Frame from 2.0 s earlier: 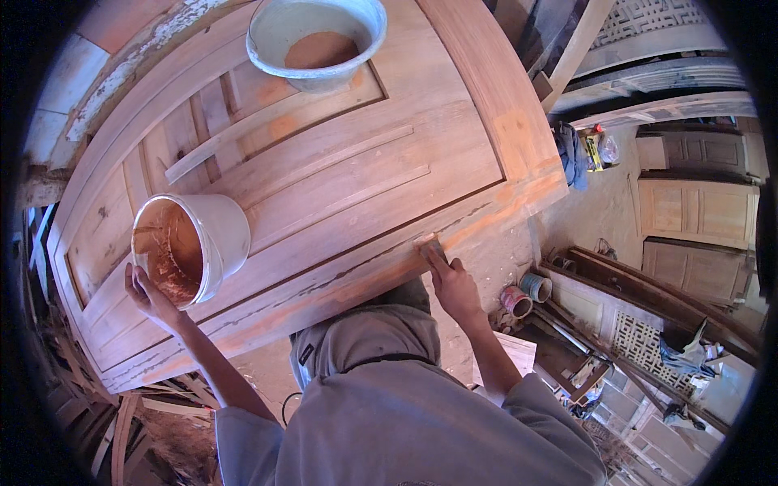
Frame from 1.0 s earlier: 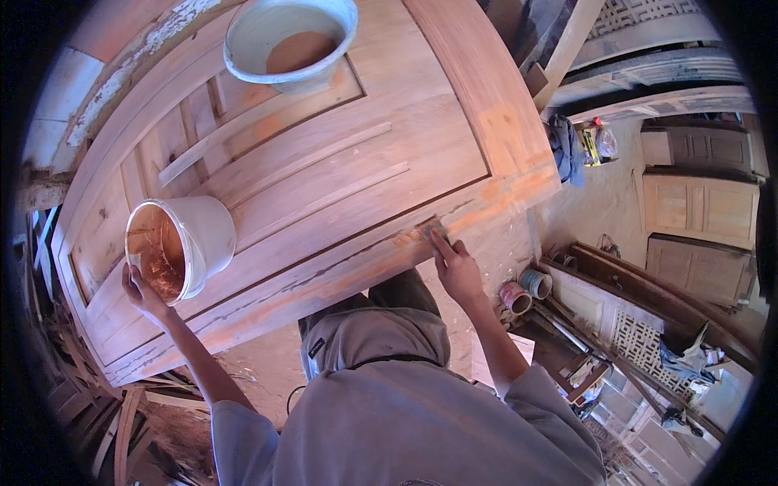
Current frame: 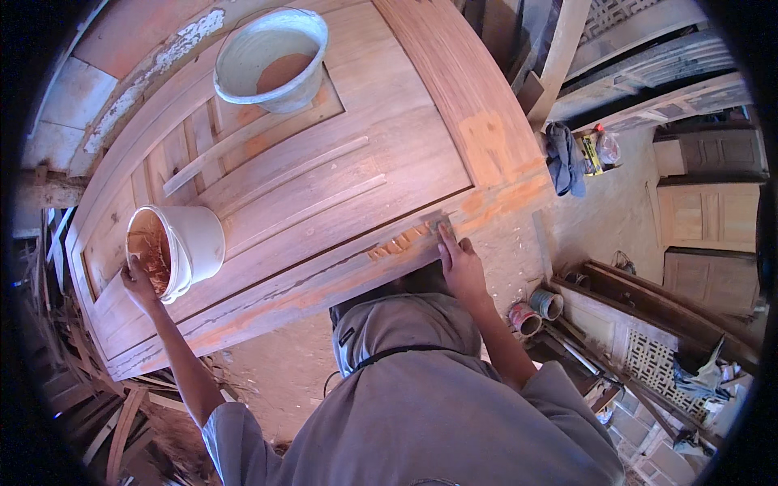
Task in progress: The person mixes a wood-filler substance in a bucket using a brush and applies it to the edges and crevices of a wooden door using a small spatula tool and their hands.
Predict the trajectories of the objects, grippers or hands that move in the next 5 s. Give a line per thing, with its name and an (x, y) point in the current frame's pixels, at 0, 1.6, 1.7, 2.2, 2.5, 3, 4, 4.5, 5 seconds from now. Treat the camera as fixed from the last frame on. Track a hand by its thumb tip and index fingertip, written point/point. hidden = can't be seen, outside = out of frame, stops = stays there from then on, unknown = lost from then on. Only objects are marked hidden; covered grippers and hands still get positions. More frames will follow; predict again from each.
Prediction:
small putty spatula: (440, 226) (473, 211) (472, 208) (453, 222) (444, 224) (428, 241) (398, 253) (386, 259) (403, 246)
right hand: (442, 249)/(441, 228) (477, 217)/(471, 206) (479, 217)/(471, 203) (455, 240)/(454, 219) (445, 243)/(445, 221) (429, 256)/(429, 235) (399, 276)/(399, 248) (391, 281)/(386, 255) (413, 258)/(404, 250)

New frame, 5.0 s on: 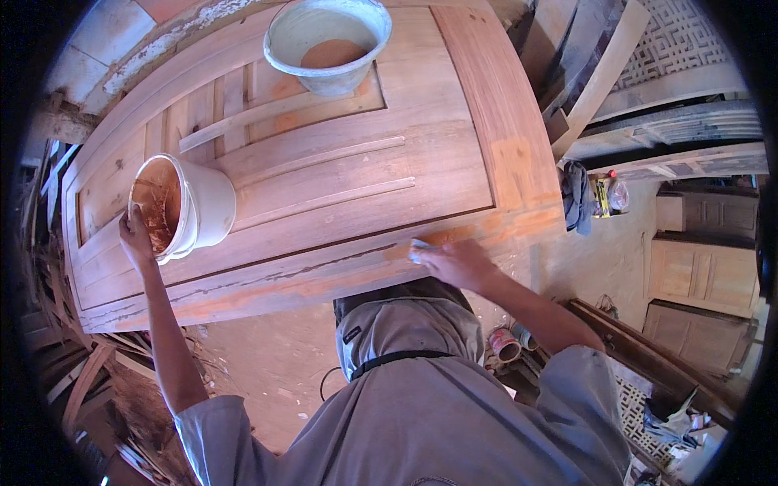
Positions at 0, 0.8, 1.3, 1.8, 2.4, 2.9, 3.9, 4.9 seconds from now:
small putty spatula: (419, 252) (458, 252) (395, 254) (382, 263) (364, 265) (352, 274) (360, 262) (339, 277)
right hand: (428, 264)/(419, 256) (462, 264)/(455, 248) (390, 274)/(397, 249) (377, 280)/(383, 256) (359, 283)/(367, 259) (360, 291)/(355, 267) (363, 283)/(364, 257) (338, 295)/(340, 270)

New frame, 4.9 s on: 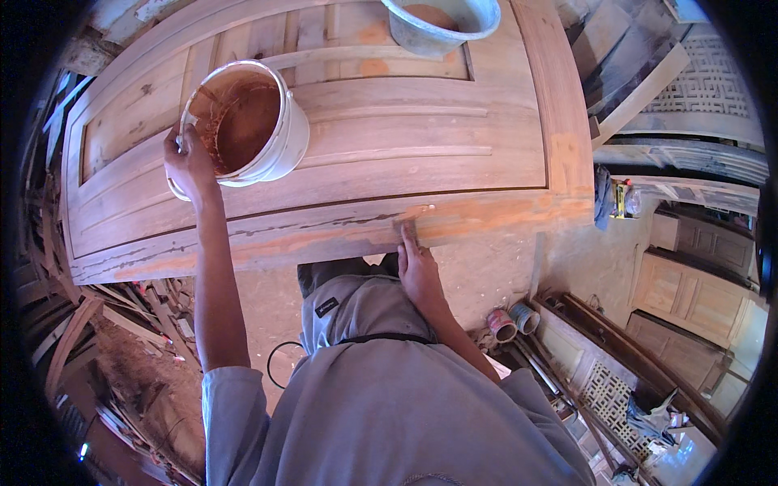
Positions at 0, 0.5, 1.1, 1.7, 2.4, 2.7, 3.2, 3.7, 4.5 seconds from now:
small putty spatula: (405, 230) (390, 219) (454, 204) (394, 228) (376, 228) (368, 243) (423, 218) (370, 231) (352, 231)
right hand: (401, 248)/(407, 222) (398, 237)/(390, 217) (458, 221)/(452, 200) (390, 246)/(396, 223) (374, 245)/(379, 222) (370, 259)/(372, 236) (431, 232)/(427, 214) (370, 251)/(374, 227) (347, 251)/(354, 228)

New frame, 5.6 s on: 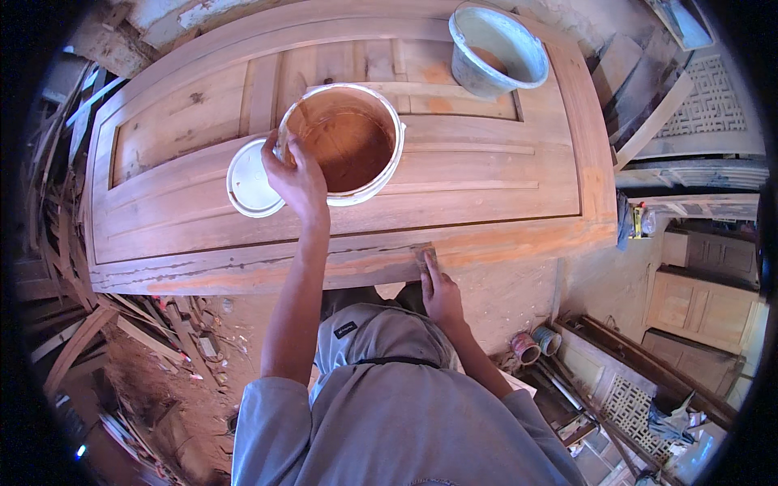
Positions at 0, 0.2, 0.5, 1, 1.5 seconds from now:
small putty spatula: (425, 256) (418, 252) (414, 256) (401, 259) (464, 240)
left hand: (292, 136)/(278, 135) (292, 135)/(276, 134) (292, 136)/(277, 132) (289, 135)/(277, 133) (223, 246)/(220, 241)
right hand: (425, 276)/(429, 253) (414, 272)/(421, 249) (413, 276)/(418, 252) (407, 277)/(404, 256) (465, 255)/(465, 239)

